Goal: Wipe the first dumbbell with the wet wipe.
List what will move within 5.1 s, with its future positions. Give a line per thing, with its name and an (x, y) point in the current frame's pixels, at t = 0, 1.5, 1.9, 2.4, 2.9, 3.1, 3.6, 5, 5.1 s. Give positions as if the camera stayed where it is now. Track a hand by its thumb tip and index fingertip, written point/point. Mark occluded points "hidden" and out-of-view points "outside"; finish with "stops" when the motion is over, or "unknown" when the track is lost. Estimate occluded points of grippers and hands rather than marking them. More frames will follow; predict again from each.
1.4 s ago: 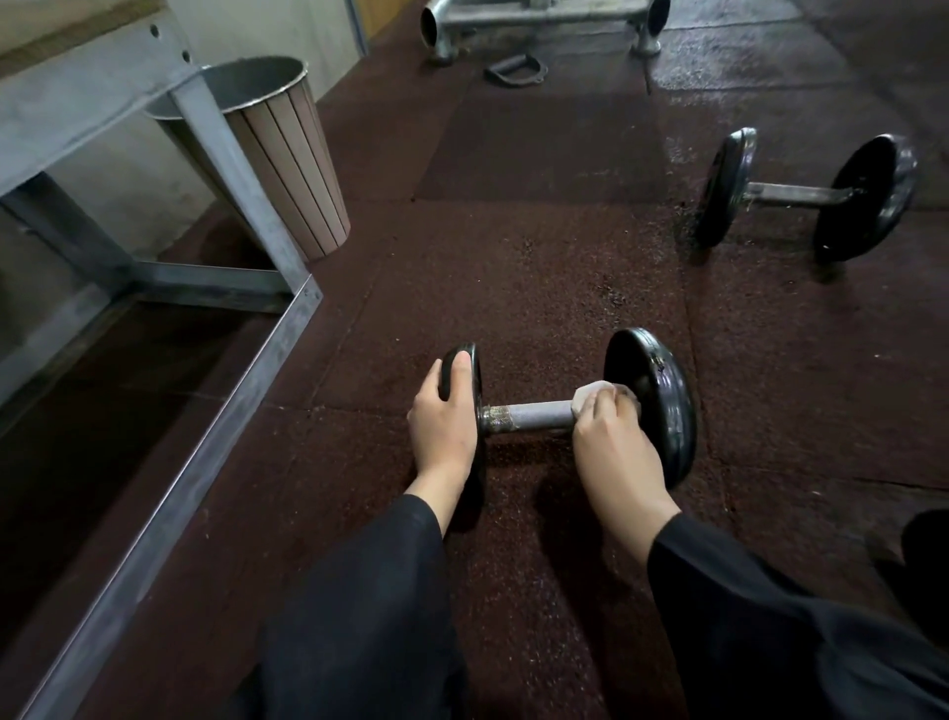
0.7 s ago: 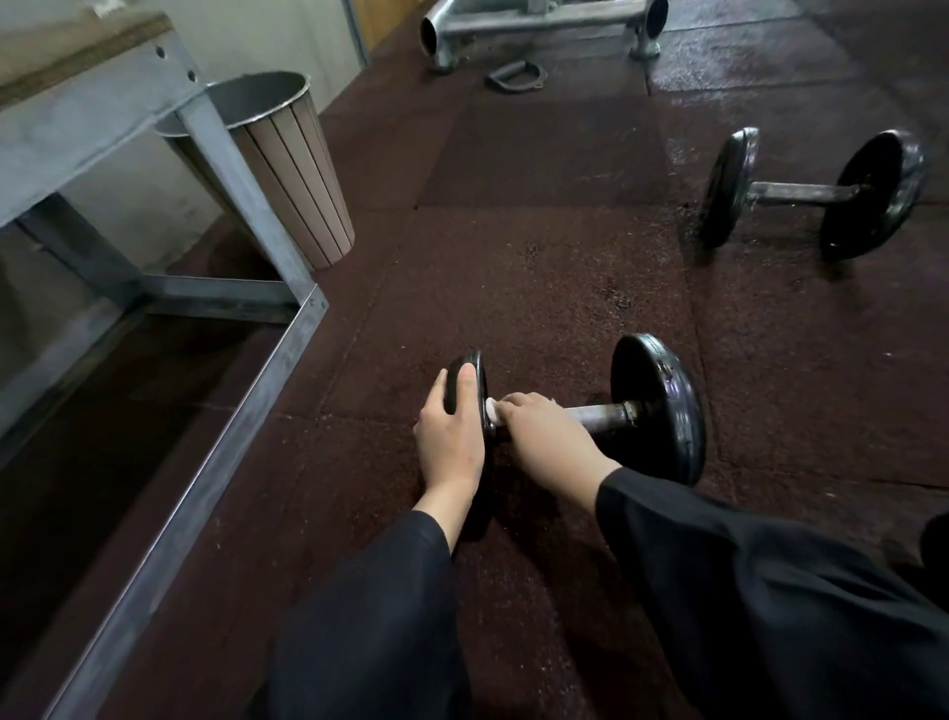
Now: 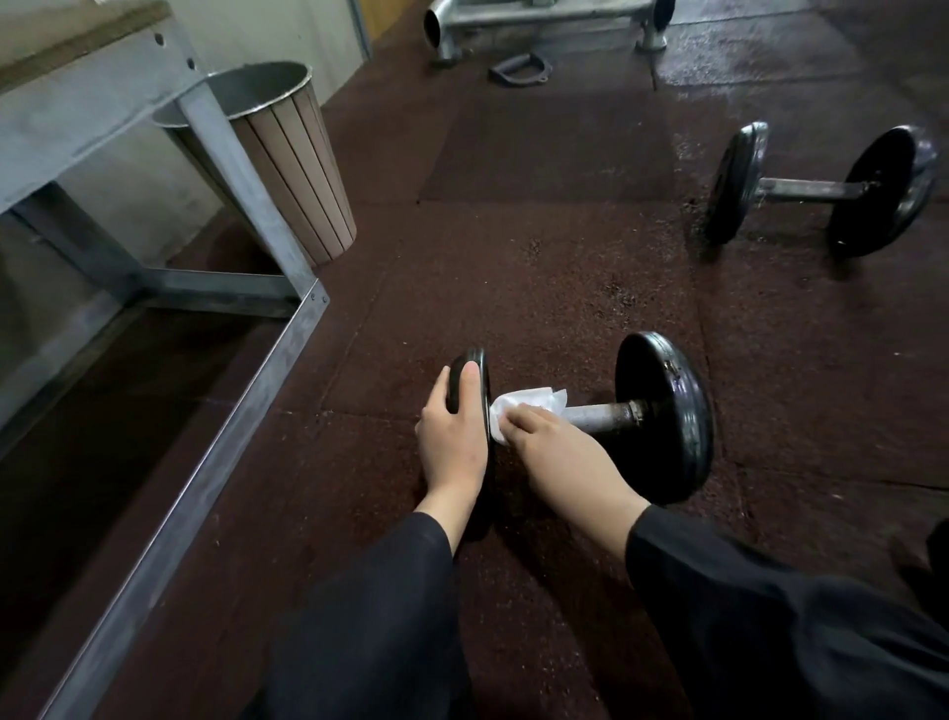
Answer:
white wet wipe: (525, 407) (545, 406) (568, 406) (596, 402) (605, 395) (601, 399) (602, 396) (496, 378) (497, 376)
large black dumbbell with grey handle: (571, 420) (568, 420) (568, 423) (563, 420) (562, 421) (565, 425) (564, 421) (552, 382) (553, 379)
left hand: (466, 363)/(456, 364) (467, 362)/(451, 359) (465, 364)/(451, 361) (466, 362)/(449, 360) (473, 359)/(454, 362) (505, 385)/(439, 361) (494, 450)/(442, 375) (471, 325)/(435, 323) (470, 323)/(435, 322)
right hand: (526, 431)/(504, 408) (565, 412)/(544, 405) (581, 469)/(555, 437) (604, 459)/(592, 432) (615, 424)/(629, 420) (614, 429)/(627, 420) (615, 427)/(625, 419) (507, 394)/(487, 380) (507, 391)/(484, 370)

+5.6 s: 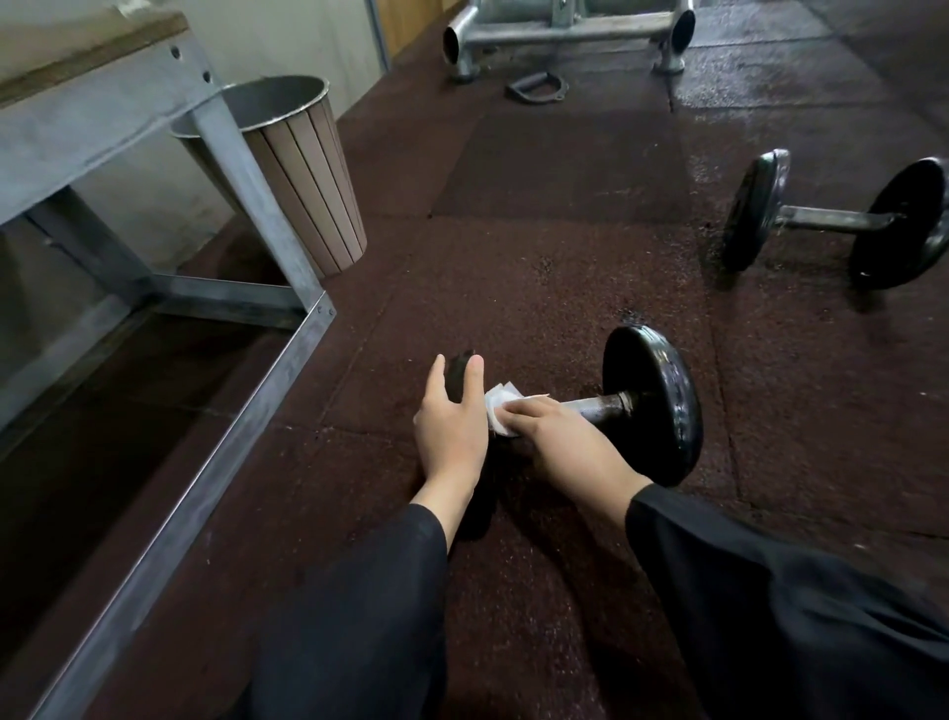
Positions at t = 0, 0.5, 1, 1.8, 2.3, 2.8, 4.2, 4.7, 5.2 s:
white wet wipe: (504, 407) (497, 420) (510, 410) (548, 448) (545, 409) (567, 421) (583, 396) (590, 391) (586, 399)
left hand: (472, 355)/(440, 347) (437, 380)/(434, 358) (440, 371)/(435, 353) (470, 369)/(445, 359) (470, 365)/(443, 356) (466, 368)/(442, 357) stops
right hand: (526, 431)/(492, 410) (511, 425)/(494, 408) (528, 484)/(503, 456) (539, 399)/(532, 399) (559, 463)/(533, 434) (584, 476)/(560, 429) (601, 436)/(615, 451) (603, 434)/(612, 436) (607, 429)/(617, 436)

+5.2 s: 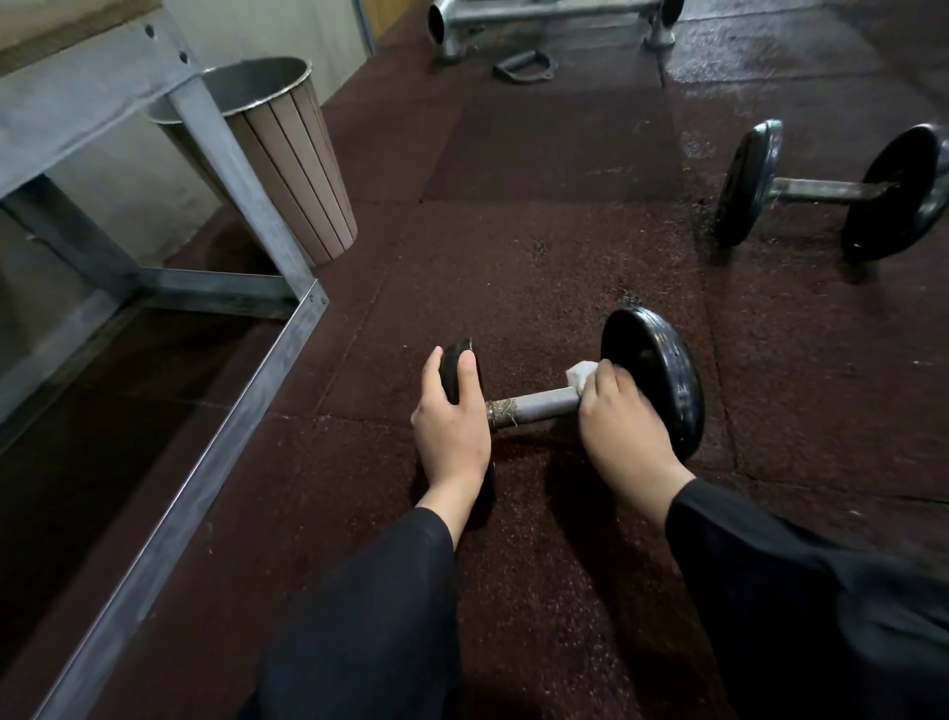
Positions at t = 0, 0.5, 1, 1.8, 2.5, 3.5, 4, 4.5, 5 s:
white wet wipe: (583, 377) (513, 378) (490, 399) (512, 392) (563, 387) (597, 375) (604, 367) (776, 323) hidden
left hand: (462, 353)/(438, 342) (463, 355)/(438, 343) (464, 354)/(439, 342) (462, 356)/(437, 344) (465, 350)/(438, 339) (467, 359)/(438, 346) (469, 352)/(437, 339) (538, 196)/(493, 198) unknown
right hand: (605, 405)/(614, 412) (536, 372)/(513, 352) (498, 405)/(487, 395) (526, 462)/(499, 432) (587, 419)/(570, 396) (606, 417)/(624, 421) (605, 421)/(613, 429) (828, 397)/(844, 332) unknown

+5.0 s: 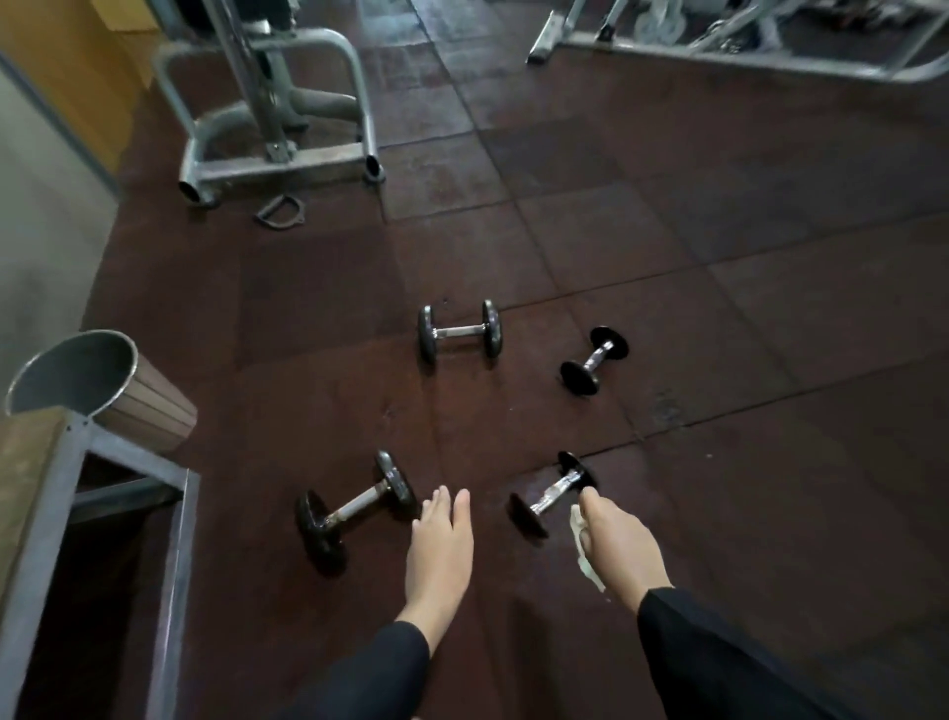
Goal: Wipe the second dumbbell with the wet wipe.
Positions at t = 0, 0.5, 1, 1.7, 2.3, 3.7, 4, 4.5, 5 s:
white wet wipe: (584, 549) (723, 581) (659, 514) (580, 499) (546, 503) (548, 500) (541, 504) (552, 501) (558, 484)
left hand: (459, 494)/(444, 482) (582, 528)/(566, 526) (567, 493)/(573, 509) (537, 500)/(518, 502) (519, 505)/(506, 497) stops
right hand: (593, 521)/(593, 518) (716, 544)/(705, 544) (652, 496)/(647, 489) (567, 490)/(569, 491) (537, 514)/(525, 509) (559, 506)/(543, 493) (552, 507)/(545, 507) (565, 511)/(551, 493) (571, 498)/(561, 482)

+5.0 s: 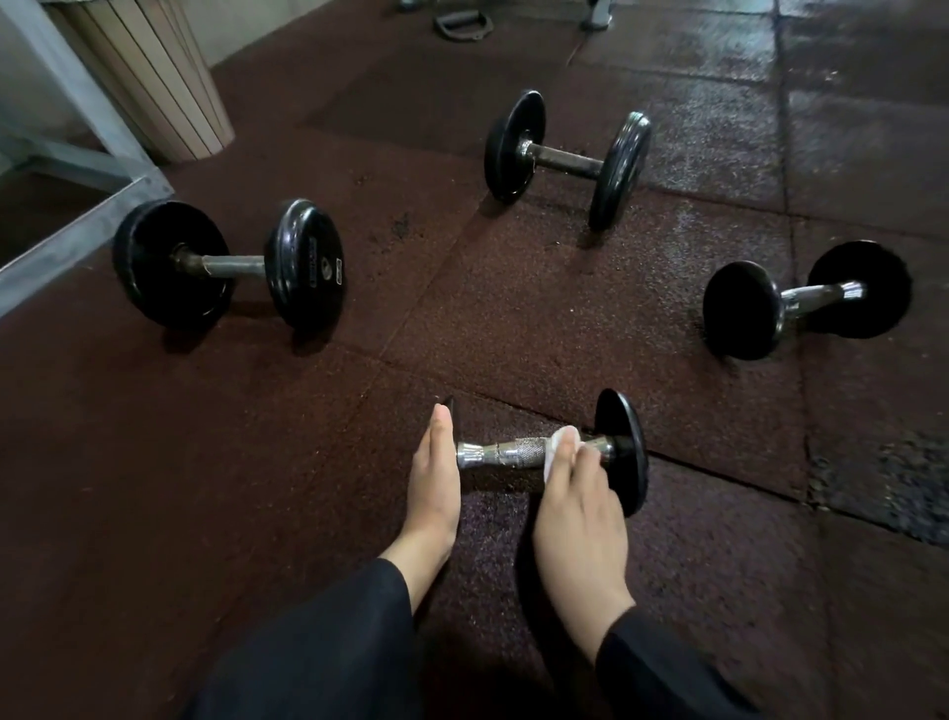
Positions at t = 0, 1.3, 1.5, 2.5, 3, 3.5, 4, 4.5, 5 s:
white wet wipe: (560, 447) (587, 448) (581, 446) (522, 475) (468, 471) (467, 449) (469, 473) (470, 457) (513, 448)
right hand: (566, 487)/(573, 453) (588, 510)/(607, 473) (593, 482)/(596, 416) (507, 477)/(489, 451) (484, 491)/(466, 465) (482, 436)/(466, 433) (486, 496)/(471, 464) (490, 473)/(480, 475) (542, 457)/(534, 431)

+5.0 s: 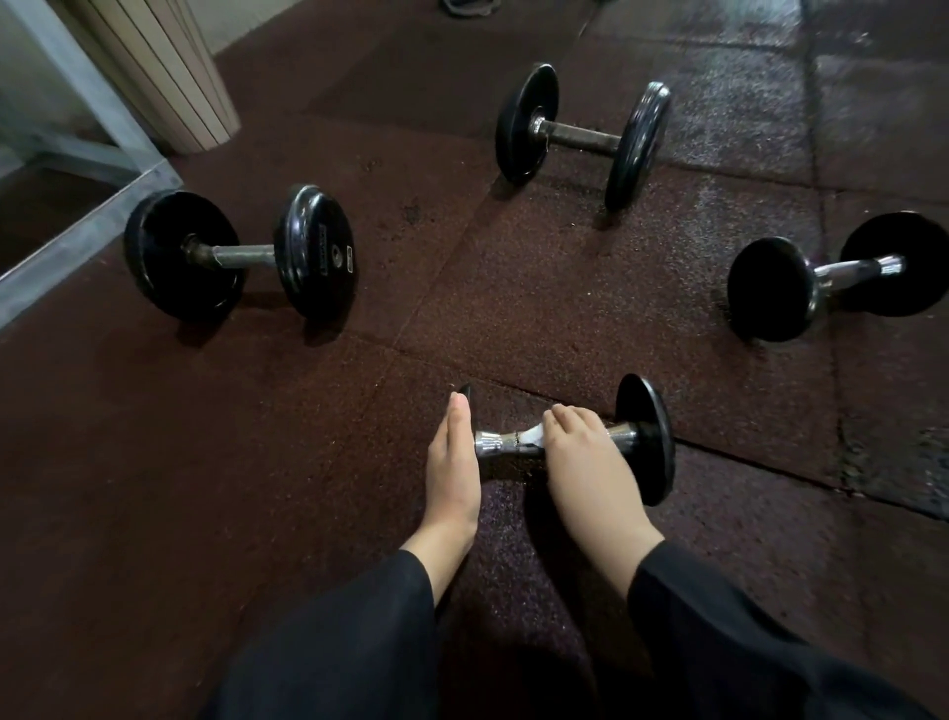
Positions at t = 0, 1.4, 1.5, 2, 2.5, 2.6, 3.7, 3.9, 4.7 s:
white wet wipe: (532, 436) (578, 424) (577, 424) (569, 430) (515, 419) (496, 431) (520, 466) (516, 467) (564, 450)
left hand: (457, 395)/(461, 391) (481, 436)/(440, 415) (512, 462)/(460, 421) (482, 478)/(485, 466) (468, 403)/(465, 429) (464, 396)/(472, 407) (455, 403)/(450, 402) (458, 399)/(452, 403) (469, 392)/(456, 404)
right hand: (563, 445)/(554, 418) (597, 435)/(598, 392) (600, 434)/(595, 391) (602, 442)/(593, 409) (541, 423)/(516, 397) (512, 435)/(486, 406) (499, 496)/(480, 468) (505, 506)/(483, 478) (485, 444)/(462, 436)

